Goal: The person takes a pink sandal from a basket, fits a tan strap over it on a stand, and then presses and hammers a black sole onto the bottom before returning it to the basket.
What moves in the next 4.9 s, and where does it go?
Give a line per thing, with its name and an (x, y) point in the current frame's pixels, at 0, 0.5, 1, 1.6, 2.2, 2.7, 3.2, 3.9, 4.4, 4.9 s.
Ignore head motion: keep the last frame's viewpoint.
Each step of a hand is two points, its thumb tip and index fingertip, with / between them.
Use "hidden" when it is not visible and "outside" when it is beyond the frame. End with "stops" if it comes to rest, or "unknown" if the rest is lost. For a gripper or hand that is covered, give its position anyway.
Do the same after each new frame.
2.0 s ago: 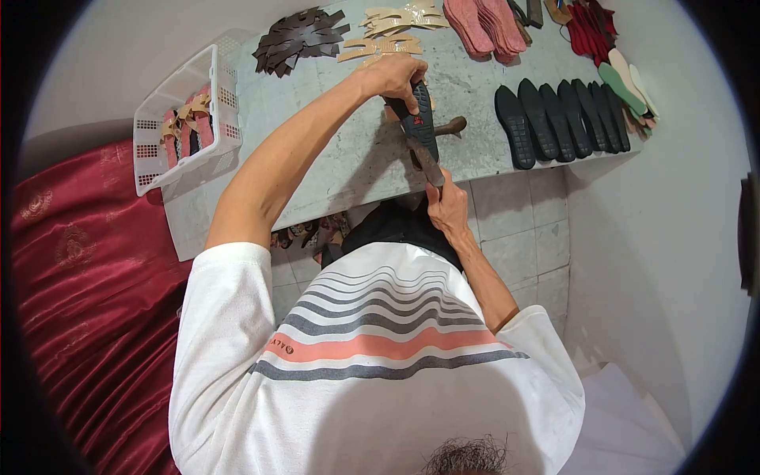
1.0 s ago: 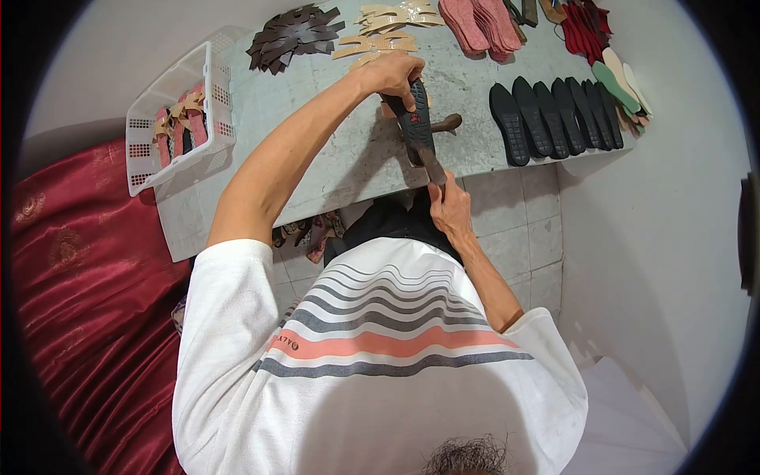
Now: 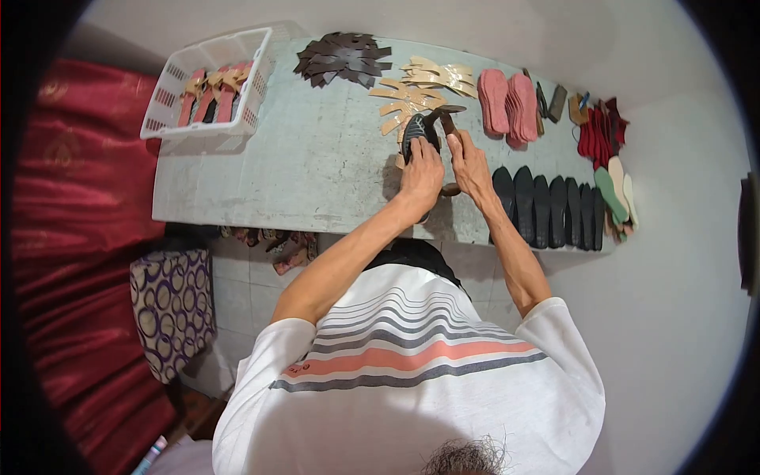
hammer with wooden handle: (451, 131) (435, 135) (433, 138) (459, 129) (474, 147) (463, 169) (445, 185) (434, 186) (456, 179) (440, 181)
left hand: (424, 173)/(428, 145) (437, 173)/(427, 145) (439, 181)/(427, 150) (430, 174)/(431, 146) (423, 179)/(424, 147) (425, 181)/(424, 143) stops
right hand: (454, 135)/(454, 139) (438, 135)/(440, 136) (434, 142)/(436, 137) (455, 133)/(457, 134) (466, 151)/(467, 154) (454, 177)/(458, 176) (435, 193)/(442, 195) (424, 196)/(432, 199) (444, 185)/(449, 191) (430, 187)/(439, 188)

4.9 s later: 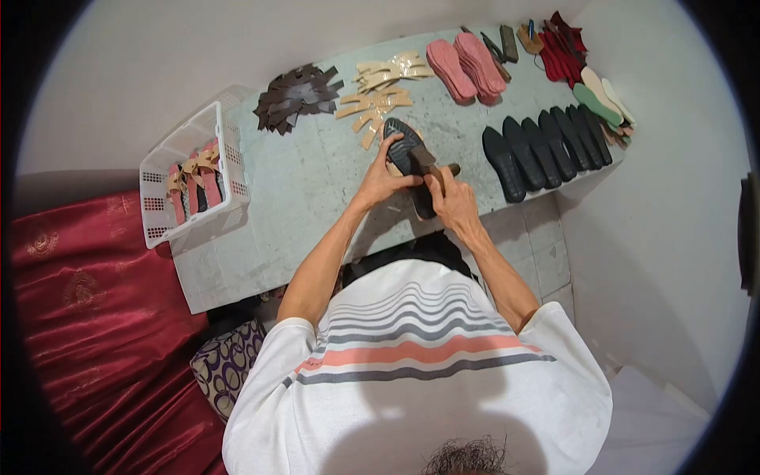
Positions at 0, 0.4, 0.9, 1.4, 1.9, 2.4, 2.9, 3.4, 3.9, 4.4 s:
pink sandal with tan strap and black sole: (412, 164) (414, 166) (413, 166) (411, 166) (413, 167) (413, 166) (411, 165) (409, 165) (408, 159) (390, 135)
hammer with wooden handle: (433, 172) (451, 241) (445, 208) (419, 121) (450, 181) (480, 165) (467, 164) (472, 183) stops
left hand: (422, 182)/(406, 135) (423, 180)/(404, 136) (424, 180)/(404, 137) (421, 181)/(403, 136) (421, 181)/(403, 136) (421, 181)/(403, 134) (422, 181)/(402, 135) (420, 176)/(379, 145) (434, 185)/(402, 152) (409, 158)/(381, 126)
right hand: (428, 180)/(437, 178) (446, 244)/(451, 242) (441, 210)/(446, 204) (421, 125)/(427, 136) (449, 186)/(448, 188) (475, 168)/(485, 168) (456, 150)/(462, 143) (407, 148)/(396, 136) (405, 146)/(391, 126) (391, 81)/(371, 94)

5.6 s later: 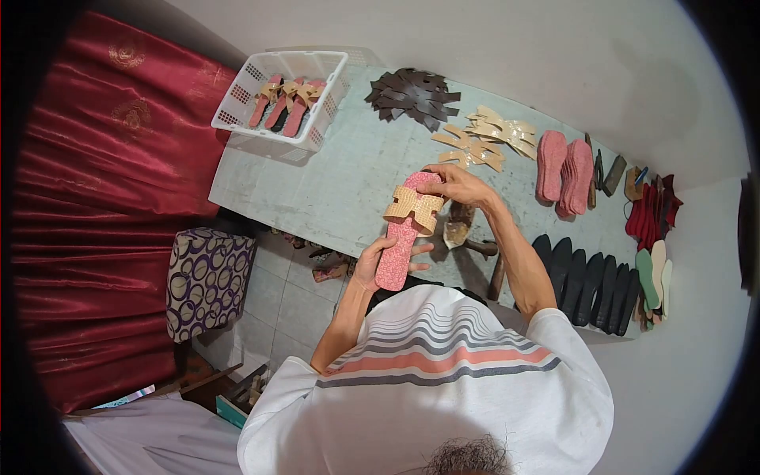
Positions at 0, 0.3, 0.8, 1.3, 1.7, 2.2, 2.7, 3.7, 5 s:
pink sandal with tan strap and black sole: (406, 228) (354, 202) (294, 154) (296, 89) (319, 114) (320, 112) (305, 105) stops
worn shoe last: (457, 228) (457, 228) (457, 228) (457, 228) (457, 228) (457, 228) (457, 228) (458, 219) (478, 225)
pink insole with tan underside: (550, 165) (550, 165) (550, 165) (550, 165) (550, 165) (550, 165) (550, 165) (554, 159) (557, 179)
left hand: (395, 237)/(416, 224) (346, 211)/(363, 198) (282, 171)/(299, 163) (293, 103)/(298, 99) (311, 129)/(311, 124) (308, 129)/(310, 120) (298, 96)/(282, 79) (441, 207)/(449, 209) (465, 194)/(478, 208)
right hand: (418, 189)/(415, 184) (364, 163)/(365, 162) (299, 118)/(307, 121) (300, 63)/(306, 62) (326, 87)/(328, 84) (312, 75)/(316, 67) (404, 172)/(412, 171) (538, 178)/(567, 162) (539, 192)/(562, 185)

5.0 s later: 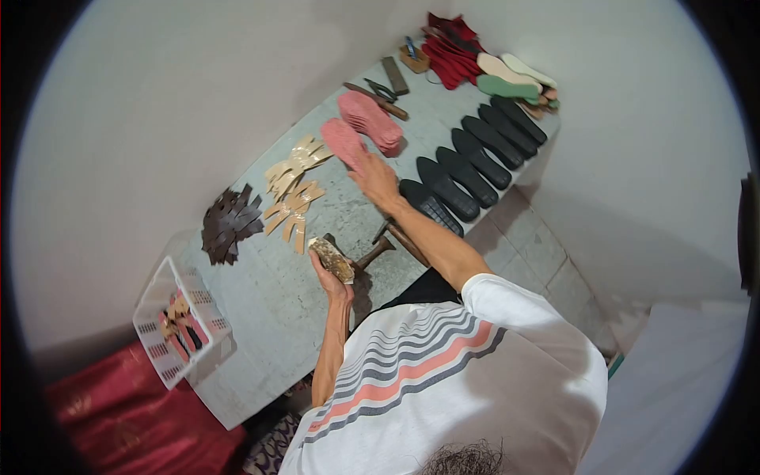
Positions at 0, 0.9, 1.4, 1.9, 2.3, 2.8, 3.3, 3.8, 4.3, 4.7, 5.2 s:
pink insole with tan underside: (349, 148) (337, 266) stops
tan H-shaped strap: (293, 204) (293, 204) (293, 204) (291, 206) (292, 223) (204, 218) (312, 206) (279, 211) (324, 230) (327, 235) (328, 249)
left hand: (309, 250)/(329, 243) (310, 246)/(311, 234) (296, 238)/(296, 233) (283, 230)/(277, 220) (288, 254)/(284, 250) (205, 229)/(202, 218) (323, 258)/(323, 232) (223, 237)/(257, 201) (283, 243)/(296, 231) (291, 247)/(304, 238) (294, 266)/(300, 254)
right hand: (350, 174)/(356, 147) (349, 279)/(354, 279) (355, 266)/(362, 277) (388, 236)/(383, 249) (378, 235)/(374, 247) (341, 191)/(333, 203) (301, 231)/(295, 221) (293, 189)/(297, 183) (337, 210)/(339, 207) (339, 215)/(339, 216) (341, 223)/(340, 226)

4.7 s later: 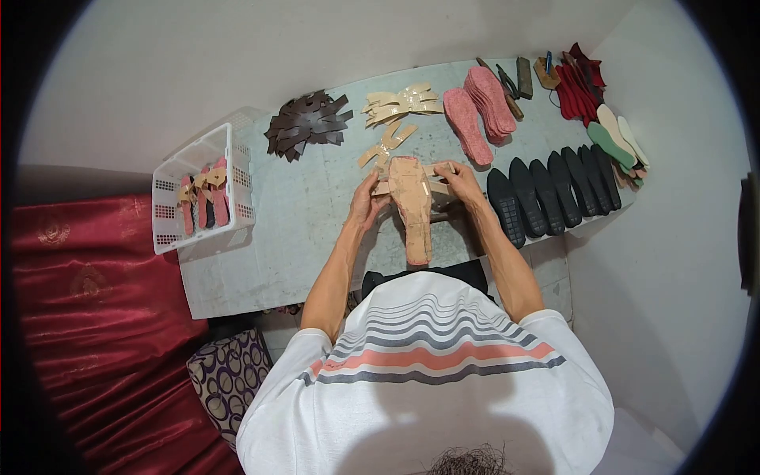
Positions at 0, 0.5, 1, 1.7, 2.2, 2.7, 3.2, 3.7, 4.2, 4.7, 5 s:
tan H-shaped strap: (410, 179) (410, 192) (408, 193) (411, 195) (408, 193) (407, 193) (405, 194) (399, 202) (399, 200) (399, 199) (404, 196)
left hand: (375, 171)/(388, 170) (375, 189)/(382, 182) (396, 195)/(386, 183) (399, 201)/(391, 182) (398, 198)/(390, 181) (401, 194)/(393, 184) (400, 196)/(396, 171) (399, 201)/(395, 172) (399, 200)/(396, 170) (395, 195)/(397, 168) (394, 206)/(396, 193)
right hand: (434, 167)/(432, 168) (439, 174)/(432, 177) (430, 185)/(431, 177) (432, 195)/(434, 180) (428, 205)/(420, 185) (428, 196)/(424, 184) (425, 200)/(423, 187) stops

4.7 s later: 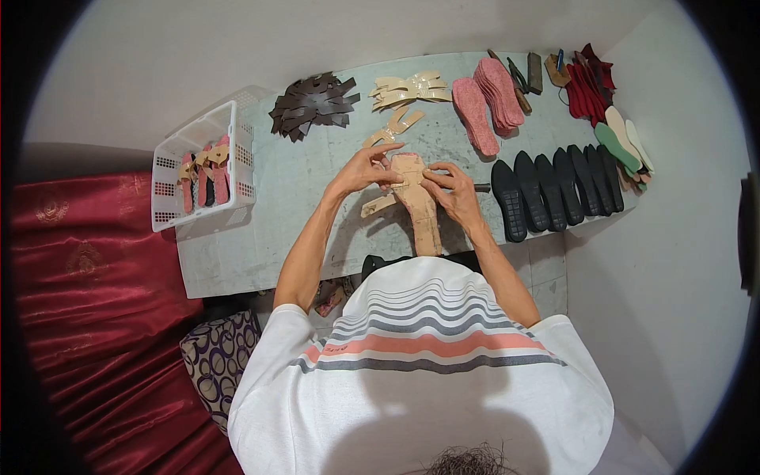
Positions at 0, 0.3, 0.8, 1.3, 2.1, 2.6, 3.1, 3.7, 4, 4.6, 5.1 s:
tan H-shaped strap: (404, 183) (409, 180) (410, 181) (409, 180) (415, 184) (415, 185) (417, 191) (414, 189) (404, 187) (393, 192) (407, 192)
left hand: (400, 179)/(403, 151) (398, 189)/(400, 176) (398, 191)/(406, 181) (409, 205)/(417, 184) (423, 210)/(418, 180) (422, 208)/(420, 182) (420, 206)/(419, 182) (424, 211)/(423, 184) (420, 213)/(415, 195) (376, 206)/(359, 195) (419, 222)/(417, 212)
right hand: (426, 186)/(425, 173) (426, 185)/(425, 174) (426, 184)/(424, 173) (425, 186)/(426, 173) (428, 189)/(428, 176) (428, 212)/(433, 198) (433, 206)/(434, 197) (426, 202)/(424, 188) (424, 199)/(406, 177) stops

